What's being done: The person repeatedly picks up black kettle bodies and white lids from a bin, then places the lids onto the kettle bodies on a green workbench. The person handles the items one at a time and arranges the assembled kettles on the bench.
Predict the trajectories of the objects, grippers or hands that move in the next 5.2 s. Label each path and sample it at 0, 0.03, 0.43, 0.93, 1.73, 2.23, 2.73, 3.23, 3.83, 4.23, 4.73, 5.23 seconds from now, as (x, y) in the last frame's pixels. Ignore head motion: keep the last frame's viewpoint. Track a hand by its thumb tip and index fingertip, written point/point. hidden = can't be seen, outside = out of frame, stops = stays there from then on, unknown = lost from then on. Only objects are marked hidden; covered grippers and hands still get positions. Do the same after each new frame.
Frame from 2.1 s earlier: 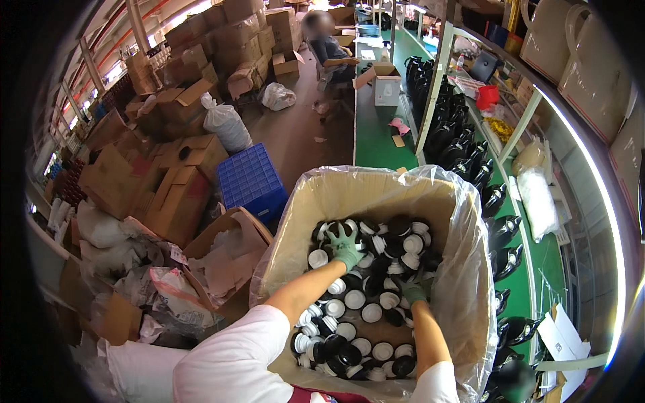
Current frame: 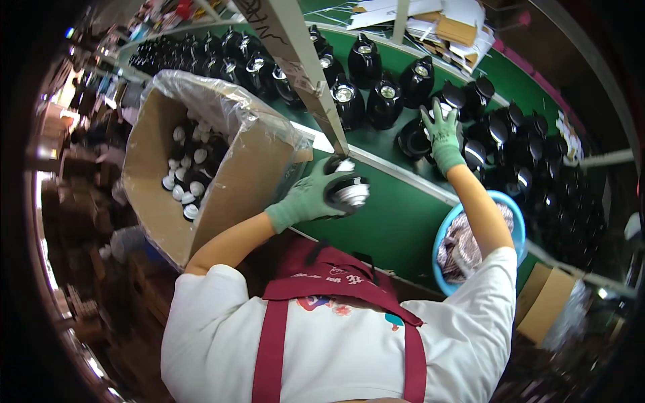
bunch of black and white lids: (345, 184) (338, 186) (291, 168) (298, 103) (346, 98) hidden hidden hidden hidden hidden hidden hidden
bunch of black and white lids: hidden hidden hidden hidden hidden hidden hidden hidden (228, 141) (194, 63) hidden hidden
black and white kettle lid: (441, 111) (442, 110) (440, 112) (431, 127) stops
black and white kettle lid: hidden hidden hidden (365, 66) (394, 95) (393, 75) (354, 65) (311, 59) stops
left hand: (349, 210)/(355, 171) (343, 212)/(346, 173) (294, 162)/(289, 150) (294, 72)/(308, 75) (342, 106)/(350, 82) (342, 72)/(337, 49) (258, 87)/(251, 68) (233, 153)/(216, 136) (234, 149)/(225, 138) (203, 66)/(188, 54) (286, 58)/(290, 40) (277, 48)/(272, 40)
right hand: (430, 131)/(414, 109) (433, 130)/(417, 109) (423, 117)/(423, 90) (350, 71)/(358, 55) (426, 83)/(417, 68) (384, 81)/(385, 65) (366, 85)/(360, 75) (380, 113)/(386, 100) (253, 178)/(248, 167) (220, 173)/(223, 159) (424, 111)/(426, 106) (383, 64)/(386, 61)

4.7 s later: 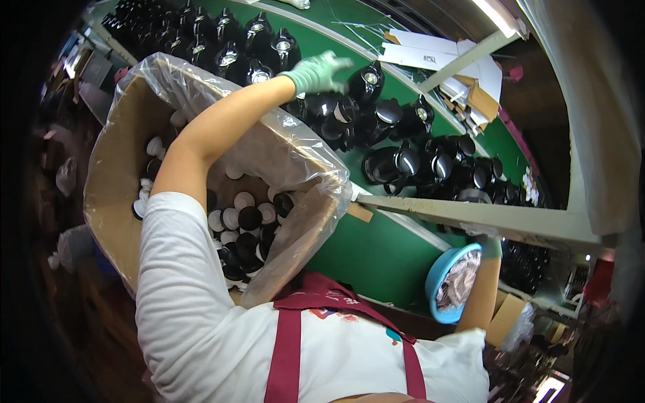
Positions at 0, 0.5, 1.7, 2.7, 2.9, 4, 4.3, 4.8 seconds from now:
black and white kettle lid: (407, 161) (407, 161) (433, 156) (430, 154) (432, 161) (458, 188) (462, 198) (462, 198)
black and white kettle lid: (388, 112) (388, 112) (388, 112) hidden hidden hidden hidden (433, 145)
left hand: (337, 87)/(347, 64) (321, 64)/(315, 50) (456, 214)/(474, 189) (451, 205)/(468, 178) (446, 201)/(470, 183) (448, 194)/(465, 204) (453, 184)/(479, 181) (440, 178)/(437, 142)
right hand: (475, 204)/(472, 194) (428, 124)/(428, 119) (441, 217)/(462, 217) (447, 208)/(448, 203) (447, 207)/(448, 203) (447, 212)/(451, 205) (447, 213)/(456, 211) (416, 184)/(423, 182)

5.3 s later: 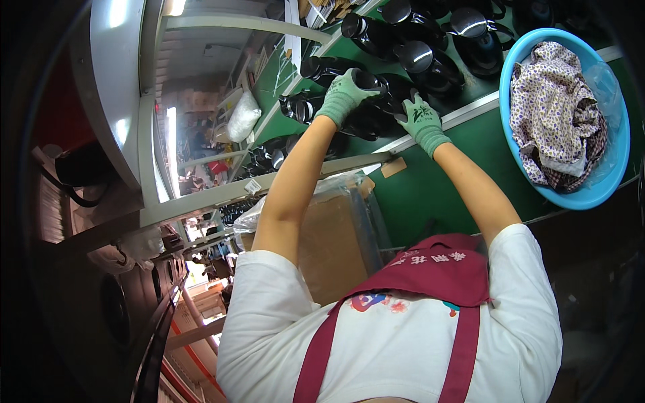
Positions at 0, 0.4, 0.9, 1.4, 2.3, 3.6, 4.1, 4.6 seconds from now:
black and white kettle lid: (362, 81) (367, 78) (369, 81) (372, 87) (426, 55) stops
black and white kettle lid: (310, 68) (310, 68) (310, 68) (310, 68) (349, 33) (355, 28) (349, 34) (365, 34)
left hand: (381, 93)/(357, 74) (375, 111)/(374, 66) (383, 100)/(377, 73) (363, 118)/(385, 84) (367, 44)/(347, 25) (365, 29)/(361, 8) (366, 41)/(353, 21) (350, 45)/(377, 31)
right hand: (397, 120)/(406, 107) (398, 119)/(407, 107) (400, 117)/(409, 105) (406, 118)/(408, 103) (372, 68)/(380, 56) (374, 66)/(382, 55) (374, 64)/(382, 52) (379, 58)/(387, 46)

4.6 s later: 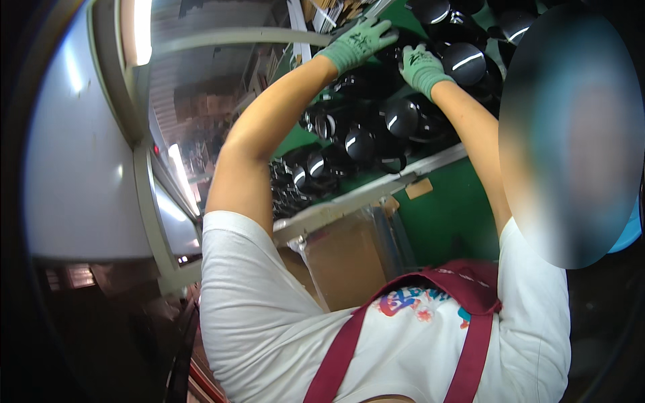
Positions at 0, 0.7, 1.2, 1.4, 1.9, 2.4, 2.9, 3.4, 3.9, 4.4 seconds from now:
black and white kettle lid: (383, 36) (333, 69) stops
black and white kettle lid: (360, 143) (360, 144) (364, 131) (369, 142) (364, 133) (372, 139) (364, 132) (367, 136) (377, 139) (378, 134)
left hand: (367, 51)/(397, 34) (375, 159)/(368, 121) (374, 146)/(363, 108) (374, 165)/(378, 118) (383, 142)/(350, 116) (367, 156)/(368, 117) (374, 149)/(364, 114) (382, 146)/(360, 123) (396, 144)/(369, 109) (379, 161)/(381, 122)
right hand: (401, 65)/(409, 50) (399, 170)/(401, 153) (402, 173)/(403, 156) (403, 169)/(402, 154) (407, 152)/(407, 139) (400, 165)/(405, 153) (401, 165)/(405, 152) (403, 166)/(404, 152) (406, 167)/(408, 152) (411, 159)/(414, 146)

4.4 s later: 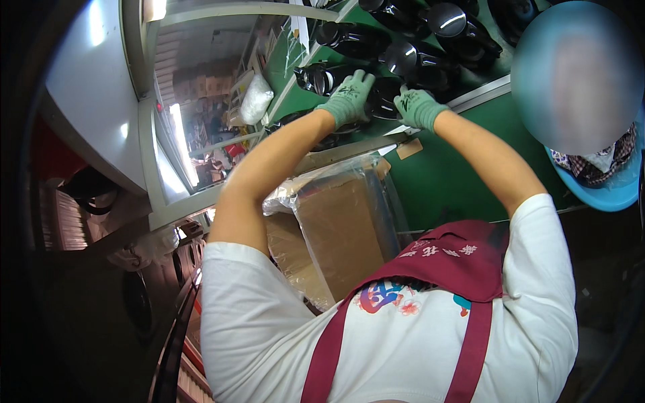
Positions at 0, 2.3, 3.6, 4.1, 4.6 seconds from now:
black and white kettle lid: (322, 83) (322, 83) (320, 76) (315, 64) (325, 64)
left hand: (367, 119)/(368, 82) (336, 50)/(335, 24) (325, 91)/(315, 59) (335, 73)/(326, 65) (333, 86)/(326, 49)
right hand: (399, 117)/(403, 105) (364, 56)/(361, 44) (342, 73)/(343, 58) (347, 86)/(347, 72) (351, 84)/(354, 71)

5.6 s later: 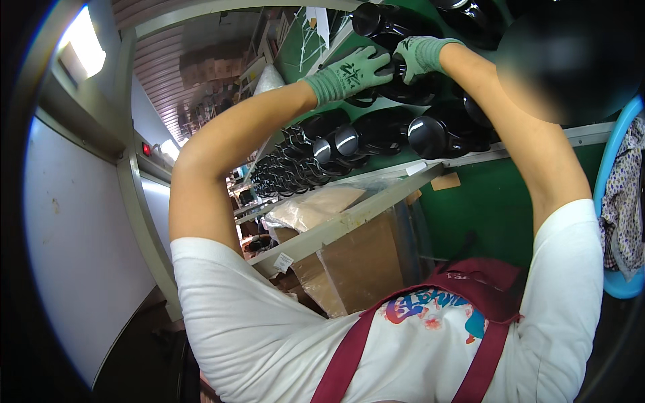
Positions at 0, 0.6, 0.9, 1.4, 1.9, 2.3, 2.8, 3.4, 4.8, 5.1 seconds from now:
plastic-lined cardboard box: (348, 257) (348, 257) (348, 257) (348, 232) (366, 230) (326, 236) (314, 241) stops
black and white kettle lid: (379, 66) (360, 84) hidden hidden hidden hidden hidden hidden hidden hidden
black and white kettle lid: (347, 140) (347, 140) (347, 140) (347, 140) (347, 140) (347, 140) (360, 129) (357, 120) stops
left hand: (365, 85)/(388, 75) (365, 110)/(364, 63) (420, 210)/(402, 186) (334, 292)/(315, 300) (349, 302)/(349, 300) (307, 279)/(303, 286) (361, 149)/(348, 114) (362, 141)/(352, 99) (366, 144)/(365, 112) (356, 119)/(347, 92)
right hand: (409, 87)/(404, 67) (402, 96)/(397, 74) (396, 97)/(391, 64) (401, 225)/(409, 207) (382, 228)/(391, 228) (344, 227)/(349, 208) (396, 134)/(409, 115) (393, 138)/(406, 124) stops

